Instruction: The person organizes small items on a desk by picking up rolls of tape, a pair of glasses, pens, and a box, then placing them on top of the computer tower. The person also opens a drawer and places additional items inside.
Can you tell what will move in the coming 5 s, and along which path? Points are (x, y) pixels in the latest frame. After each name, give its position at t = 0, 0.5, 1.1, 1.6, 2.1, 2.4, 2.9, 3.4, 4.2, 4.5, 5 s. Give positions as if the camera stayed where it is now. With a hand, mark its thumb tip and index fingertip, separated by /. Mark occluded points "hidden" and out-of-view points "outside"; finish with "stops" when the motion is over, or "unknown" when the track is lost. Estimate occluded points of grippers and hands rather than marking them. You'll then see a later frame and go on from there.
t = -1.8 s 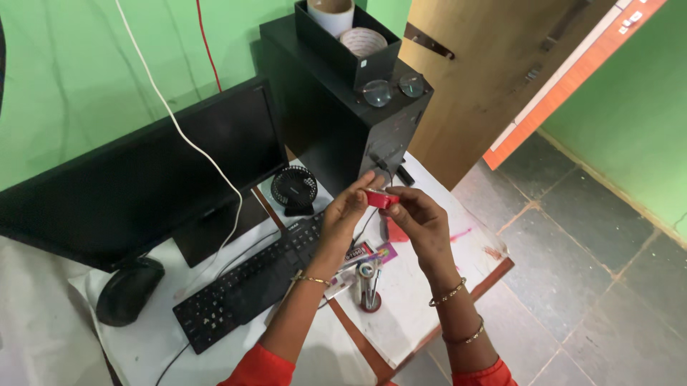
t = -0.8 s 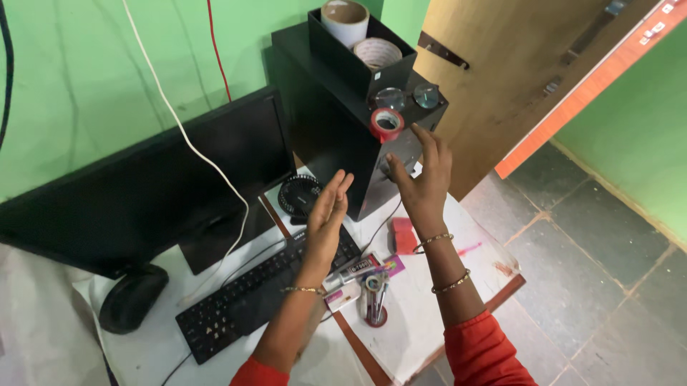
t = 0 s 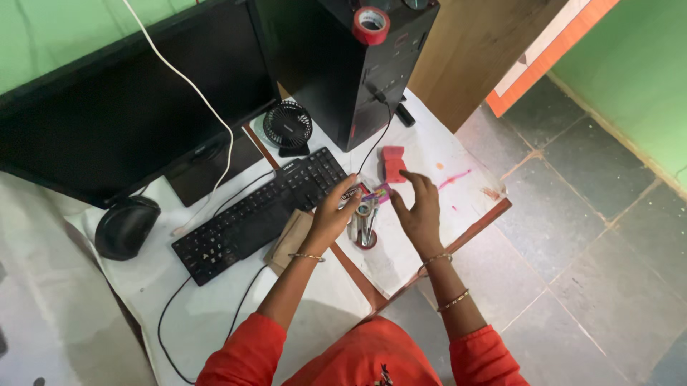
small yellow tape roll: (365, 210) (361, 201) (365, 185) (387, 177) (410, 191) (420, 194) (425, 199) (422, 192) stops
left hand: (360, 196)/(355, 176) (346, 203)/(342, 187) (337, 198)/(335, 183) (376, 184)/(380, 174) (407, 198)/(409, 186) (414, 203)/(420, 188) (413, 210)/(423, 188) (420, 207)/(413, 182) (409, 193)/(406, 186) (409, 188)/(408, 186) (416, 202)/(413, 186)
right hand: (391, 193)/(402, 172) (367, 218)/(370, 197) (364, 194)/(369, 178) (387, 192)/(386, 186) (399, 217)/(407, 203) (408, 217)/(415, 204) (413, 217)/(420, 203) (419, 209)/(423, 202) (422, 203)/(424, 199) stops

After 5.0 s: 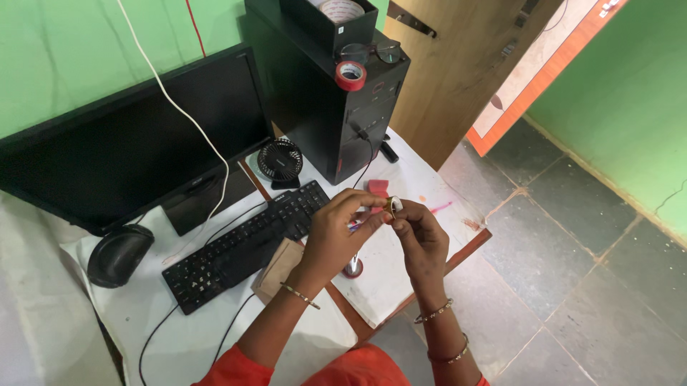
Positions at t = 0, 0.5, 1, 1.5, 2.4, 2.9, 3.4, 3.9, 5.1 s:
small yellow tape roll: (392, 208) (391, 210) (390, 209) (395, 203) (409, 201) (393, 198) (391, 130) (360, 74) (359, 78)
left hand: (385, 218)/(383, 203) (379, 208)/(379, 202) (383, 213)/(380, 205) (389, 219)/(391, 209) (414, 213)/(418, 189) (391, 211)/(396, 176) (341, 174)/(337, 142) (321, 167)/(316, 145) (322, 173)/(319, 147)
right hand: (396, 221)/(395, 215) (395, 222)/(394, 216) (393, 223)/(393, 216) (399, 218)/(399, 208) (418, 216)/(413, 206) (402, 209)/(395, 205) (393, 135)/(393, 138) (358, 80)/(361, 73) (369, 78)/(368, 68)

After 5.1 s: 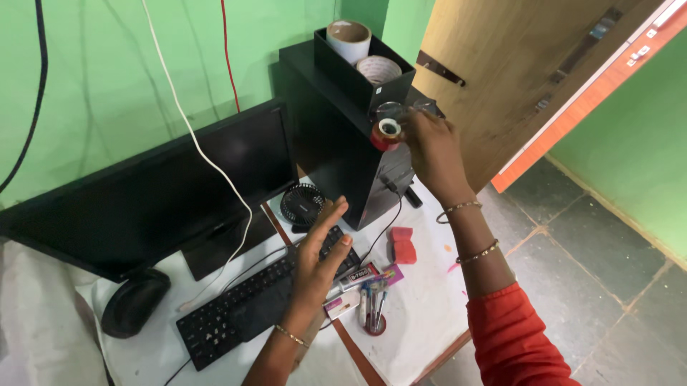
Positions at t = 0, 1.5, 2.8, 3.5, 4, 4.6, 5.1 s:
red tape roll: (375, 324) (374, 316) (438, 296) (438, 300) (456, 311) (465, 303) (471, 300)
left hand: (351, 238)/(347, 206) (357, 297)/(356, 269) (378, 300)/(380, 273) (431, 314)/(425, 276) (437, 299)/(439, 283) (440, 290)/(447, 274) (442, 289)/(453, 268)
right hand: (402, 134)/(402, 124) (384, 329)/(381, 319) (430, 304)/(436, 299) (434, 312)/(441, 303) (438, 321)/(455, 316) (445, 313)/(462, 309) (446, 309)/(466, 306)

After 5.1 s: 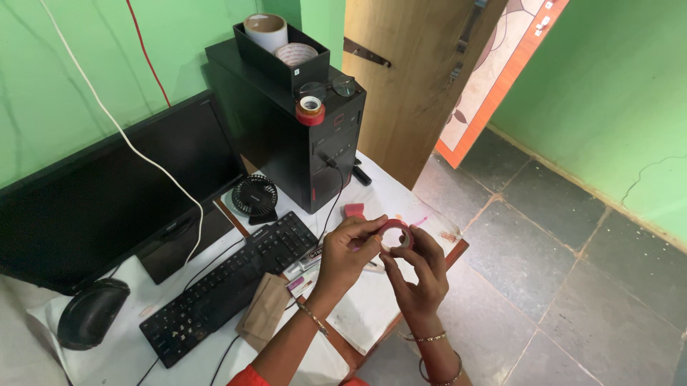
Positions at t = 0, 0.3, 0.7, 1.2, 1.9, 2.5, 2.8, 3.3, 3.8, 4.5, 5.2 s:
red tape roll: (394, 236) (392, 234) (389, 234) (383, 232) (389, 230) (392, 223) (392, 224) (380, 220) (356, 213) (333, 203) (322, 175)
left hand: (379, 239)/(385, 219) (378, 236)/(383, 217) (375, 231)/(379, 217) (373, 225)/(372, 209) (378, 236)/(377, 213) (393, 237)/(388, 204) (394, 242)/(394, 203) (373, 230)/(373, 188) (342, 226)/(349, 184) (317, 208)/(328, 174) (314, 180)/(308, 151)
right hand: (382, 254)/(397, 246) (380, 253)/(395, 245) (377, 253)/(391, 245) (380, 253)/(406, 228) (410, 235)/(406, 221) (396, 242)/(406, 225) (387, 247)/(401, 233) (362, 260)/(370, 223) (337, 245)/(361, 193) (327, 221)/(346, 189) (323, 189)/(339, 184)

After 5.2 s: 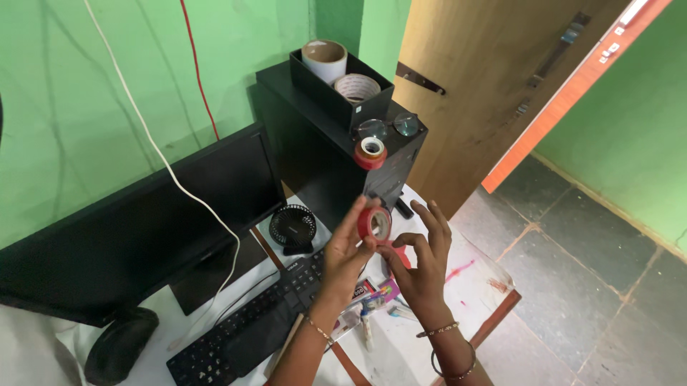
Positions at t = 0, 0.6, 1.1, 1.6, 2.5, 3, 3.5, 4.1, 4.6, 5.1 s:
red tape roll: (375, 225) (340, 138) (337, 132) (331, 131) stops
white glue tube with blue nozzle: (367, 331) (367, 331) (367, 331) (367, 331) (367, 331) (361, 321) (383, 302) (412, 325) (453, 336) (453, 324)
left hand: (374, 241)/(363, 199) (353, 149)/(342, 127) (345, 145)/(309, 106) (350, 209)/(322, 168) (353, 304)/(354, 280) (358, 311)/(362, 308) (368, 302)/(370, 290) (382, 307)/(390, 297) (431, 322)/(423, 294) (438, 312)/(435, 287)
right hand: (379, 247)/(399, 243) (381, 235)/(396, 236) (386, 235)/(399, 236) (400, 252)/(397, 249) (401, 308)/(397, 289) (398, 316)/(397, 297) (396, 312)/(400, 290) (417, 319)/(422, 302) (453, 320)/(452, 300) (459, 313)/(446, 303)

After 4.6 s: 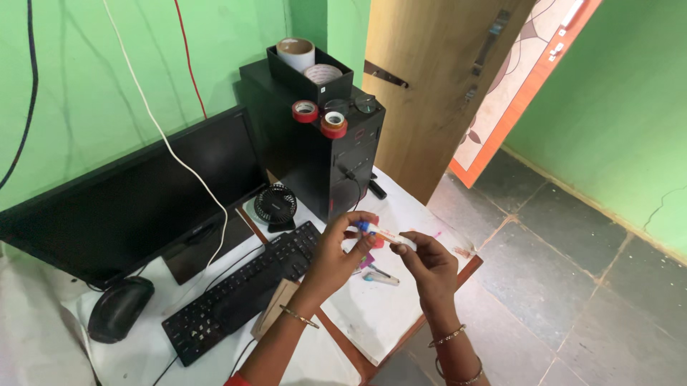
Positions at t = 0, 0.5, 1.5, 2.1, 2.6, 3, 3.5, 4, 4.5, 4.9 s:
white glue tube with blue nozzle: (388, 236) (387, 227) (397, 235) (398, 239) (396, 244) (410, 243) (419, 230) (417, 223) (416, 224) (425, 223)
left hand: (375, 235)/(372, 220) (383, 230)/(384, 218) (384, 238)/(382, 222) (369, 243)/(365, 238) (370, 243)/(363, 238) (371, 239)/(366, 233) (356, 235)/(360, 241) (386, 228)/(380, 226) (394, 230)/(393, 216) (395, 237)/(393, 224)
right hand: (402, 250)/(403, 236) (405, 240)/(397, 236) (407, 240)/(406, 228) (408, 246)/(411, 230) (406, 250)/(410, 235) (423, 250)/(424, 235) (426, 242)/(429, 224) (427, 238)/(435, 212) (427, 236)/(442, 206) (434, 230)/(434, 210)

